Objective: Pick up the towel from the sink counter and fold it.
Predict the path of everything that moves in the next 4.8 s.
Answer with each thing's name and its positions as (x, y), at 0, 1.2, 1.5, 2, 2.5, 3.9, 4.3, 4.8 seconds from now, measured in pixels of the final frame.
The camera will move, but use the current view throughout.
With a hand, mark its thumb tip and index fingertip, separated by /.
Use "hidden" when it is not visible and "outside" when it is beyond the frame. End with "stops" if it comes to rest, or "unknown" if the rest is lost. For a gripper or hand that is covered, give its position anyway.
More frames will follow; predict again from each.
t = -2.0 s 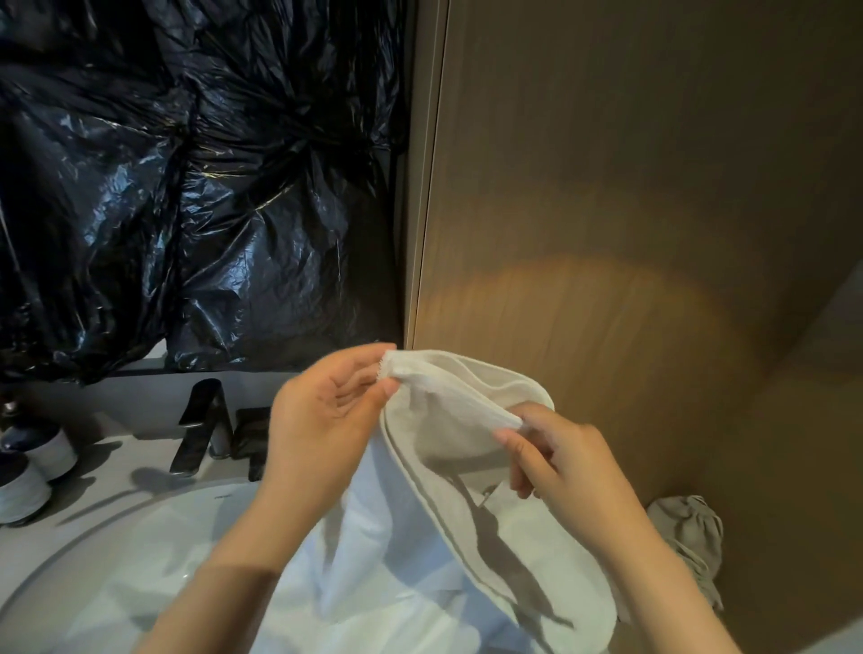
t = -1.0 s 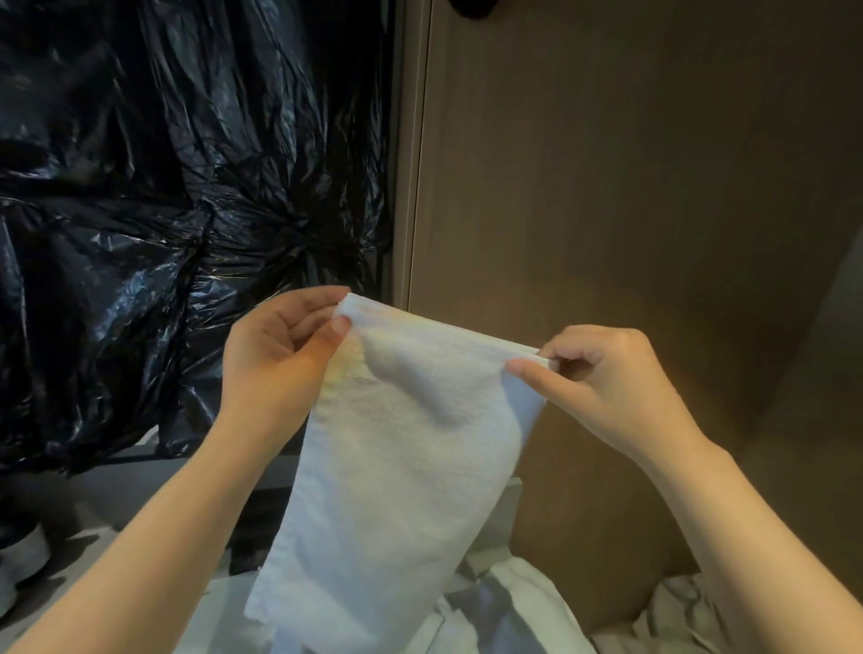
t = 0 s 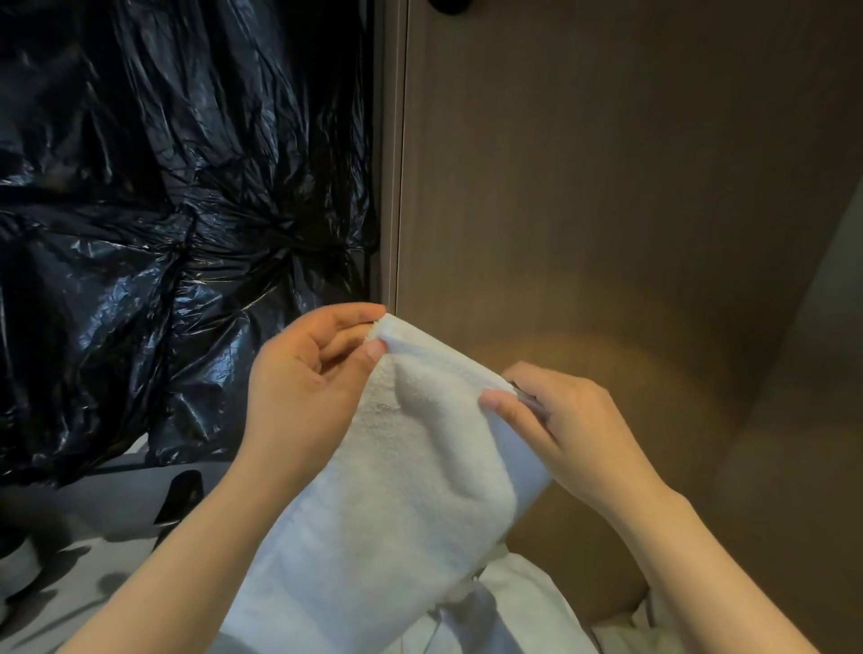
white hand towel: (391, 499) (410, 512) (406, 501) (387, 637) outside outside outside outside
left hand: (379, 342)/(382, 310) (375, 437)/(387, 430) (357, 457)/(353, 477) (395, 512)/(384, 535) (491, 589)/(486, 581) outside outside outside
right hand: (480, 397)/(493, 411) (415, 360)/(424, 373) (423, 353)/(428, 367) (509, 472)/(524, 514) (597, 604)/(600, 639) (387, 641)/(391, 615) (372, 626)/(377, 605) (374, 631)/(367, 641)

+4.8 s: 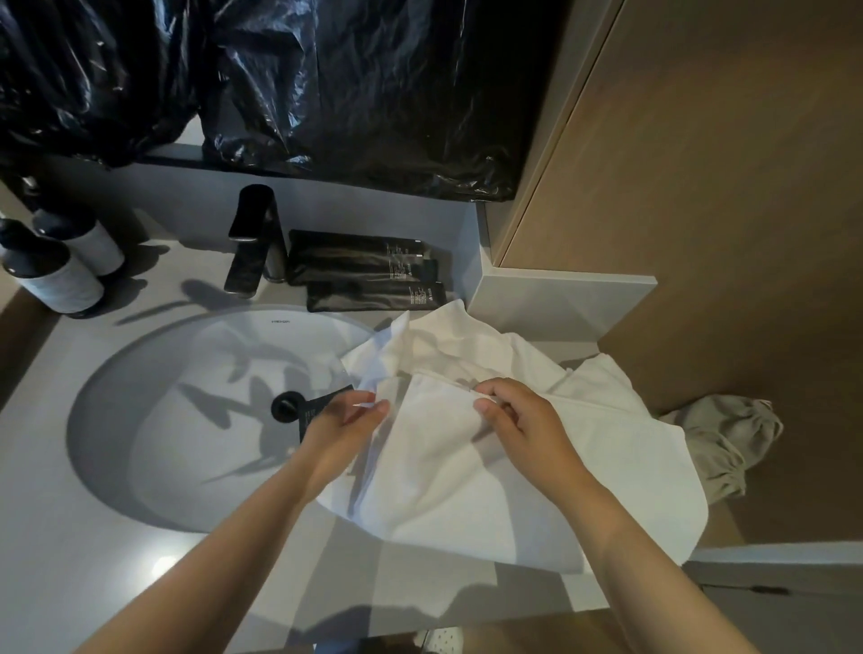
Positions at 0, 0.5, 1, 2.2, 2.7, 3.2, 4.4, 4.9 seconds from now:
white hand towel: (506, 483) (500, 478) (499, 474) (533, 469) (624, 486) (646, 468) (722, 474) outside
left hand: (385, 400)/(376, 409) (388, 375)/(391, 393) (400, 396)/(389, 382) (473, 385)/(444, 402) (631, 389)/(612, 391) (664, 349)/(639, 359) (757, 319)/(709, 330) outside
right hand: (478, 398)/(470, 405) (462, 380)/(454, 373) (484, 391)/(476, 364) (592, 452)/(583, 424) (753, 492)/(726, 449) (718, 487)/(717, 473) (835, 487)/(799, 497) outside

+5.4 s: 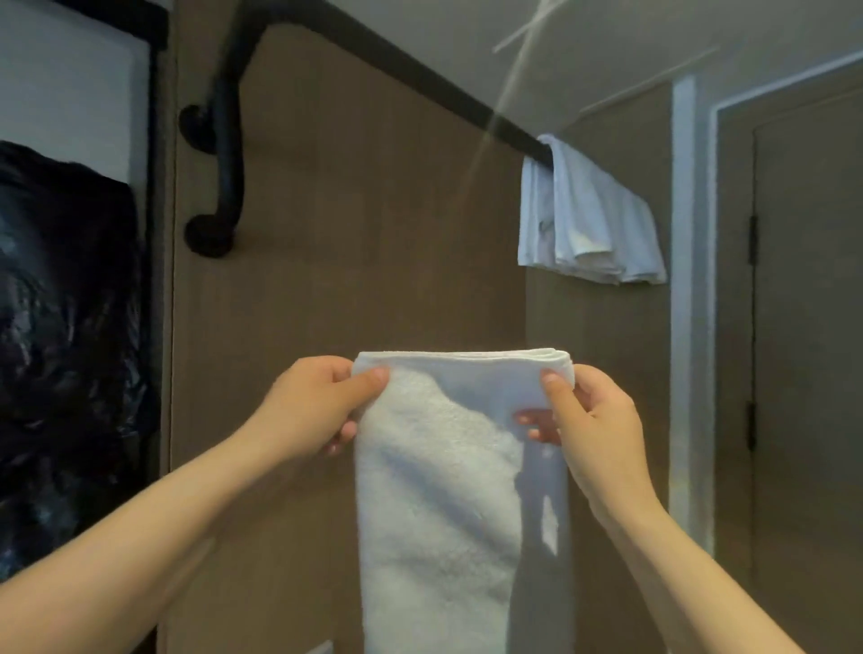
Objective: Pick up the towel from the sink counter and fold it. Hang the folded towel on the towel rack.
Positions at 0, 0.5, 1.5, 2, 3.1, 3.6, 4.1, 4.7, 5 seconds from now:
white hand towel: (462, 512) (506, 418) (516, 275) (492, 234) (470, 239) (484, 237) (482, 237) (481, 190) (475, 185)
left hand: (382, 367)/(363, 405) (427, 254)/(423, 278) (515, 174)/(524, 144) (504, 86)/(508, 52) (491, 91)/(459, 67) (478, 107)/(468, 129) (478, 102)/(466, 127) (475, 40)/(453, 22) (452, 39)/(416, 39)
right hand: (550, 374)/(535, 379) (603, 265)/(589, 274) (565, 195)/(582, 163) (554, 119)/(564, 100) (521, 100)/(508, 132) (524, 102)/(526, 134) (559, 166)/(544, 187) (548, 99)/(548, 103) (538, 102)/(535, 116)

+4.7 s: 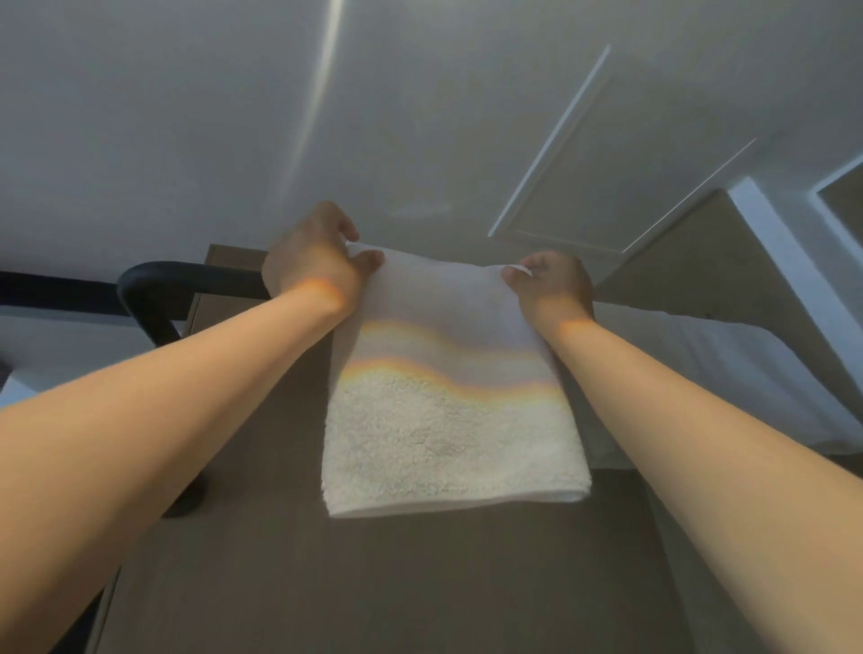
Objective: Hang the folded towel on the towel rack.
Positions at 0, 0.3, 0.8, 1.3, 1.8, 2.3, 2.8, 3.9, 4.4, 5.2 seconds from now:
white hand towel: (452, 384) (454, 377) (454, 380) (451, 379) (438, 366) (438, 369) (437, 369) (438, 369) (433, 371) (424, 375)
left hand: (377, 242)/(350, 235) (367, 248)/(343, 259) (369, 268)/(337, 265) (381, 307)/(364, 335) (375, 288)/(345, 336) (394, 364)/(388, 397) (392, 378)/(381, 417) (390, 390)/(332, 376) (390, 395)/(374, 394) (386, 397)/(374, 397)
right hand: (508, 263)/(517, 266) (501, 270)/(515, 282) (515, 309)/(533, 302) (516, 321)/(520, 326) (505, 292)/(530, 317) (510, 311)/(511, 336) (500, 392)/(504, 420) (504, 405)/(496, 427) (517, 438)/(539, 436) (414, 287)/(437, 297)

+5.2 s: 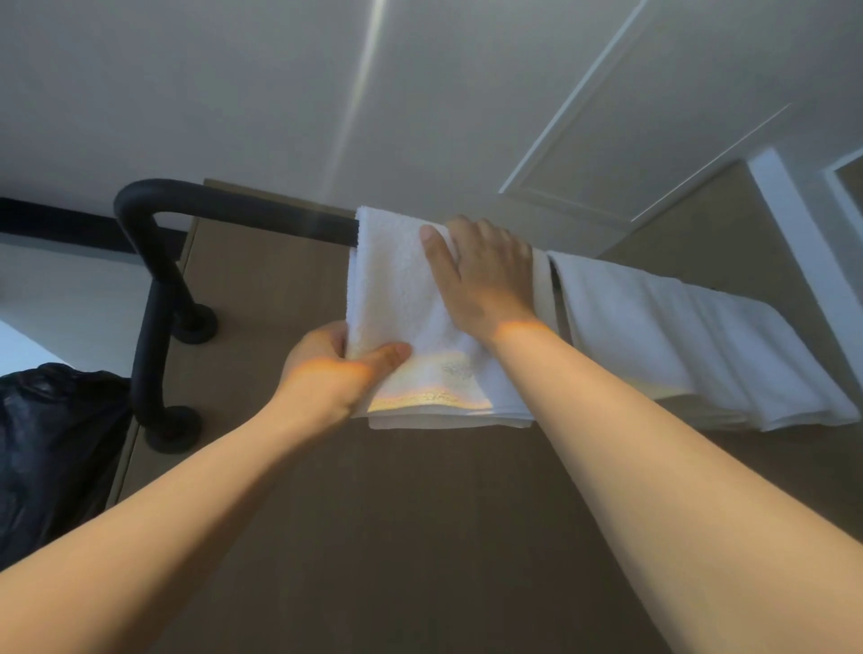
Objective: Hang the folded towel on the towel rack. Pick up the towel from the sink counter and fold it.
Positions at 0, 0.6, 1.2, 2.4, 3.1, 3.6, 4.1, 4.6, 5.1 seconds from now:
white hand towel: (438, 324) (459, 326) (464, 323) hidden hidden hidden hidden hidden hidden
left hand: (401, 341)/(387, 342) (426, 342)/(410, 338) (427, 347)/(408, 336) outside unknown
right hand: (432, 231)/(453, 246) (456, 235)/(468, 242) (488, 363)/(501, 306) outside unknown

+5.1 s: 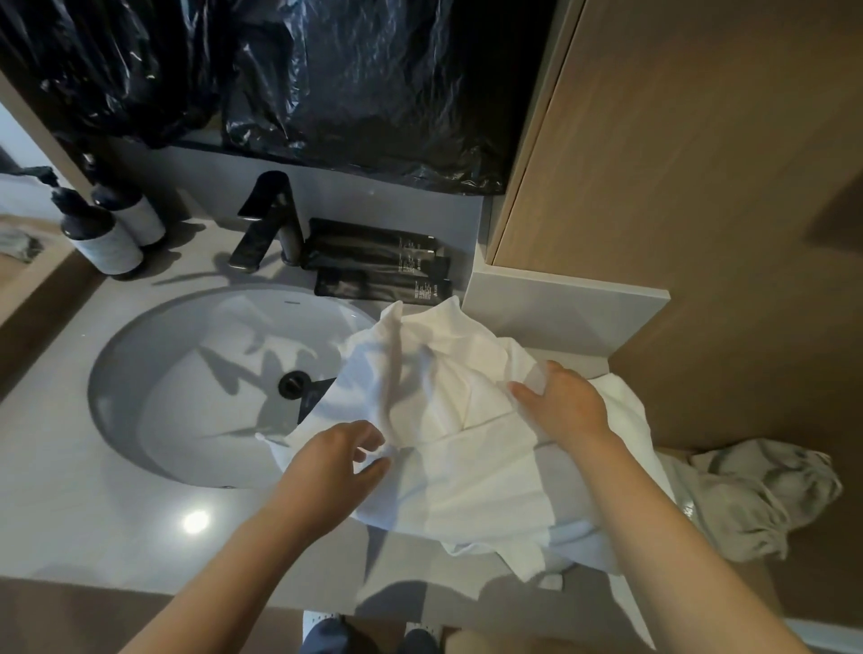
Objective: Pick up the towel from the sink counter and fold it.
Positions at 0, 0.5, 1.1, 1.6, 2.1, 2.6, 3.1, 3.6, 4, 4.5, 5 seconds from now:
white hand towel: (465, 367) (468, 369) (488, 350) (493, 377) (543, 266) outside (501, 439) (470, 480) (470, 474) (455, 461) (444, 449)
left hand: (389, 452)/(383, 446) (391, 443)/(387, 438) (447, 316)/(442, 291) (463, 368)/(444, 367) (477, 159)/(482, 169) unknown
right hand: (511, 380)/(543, 374) (528, 378)/(551, 401) (549, 308)/(570, 344) (565, 337)/(560, 339) (674, 177)/(642, 219) unknown

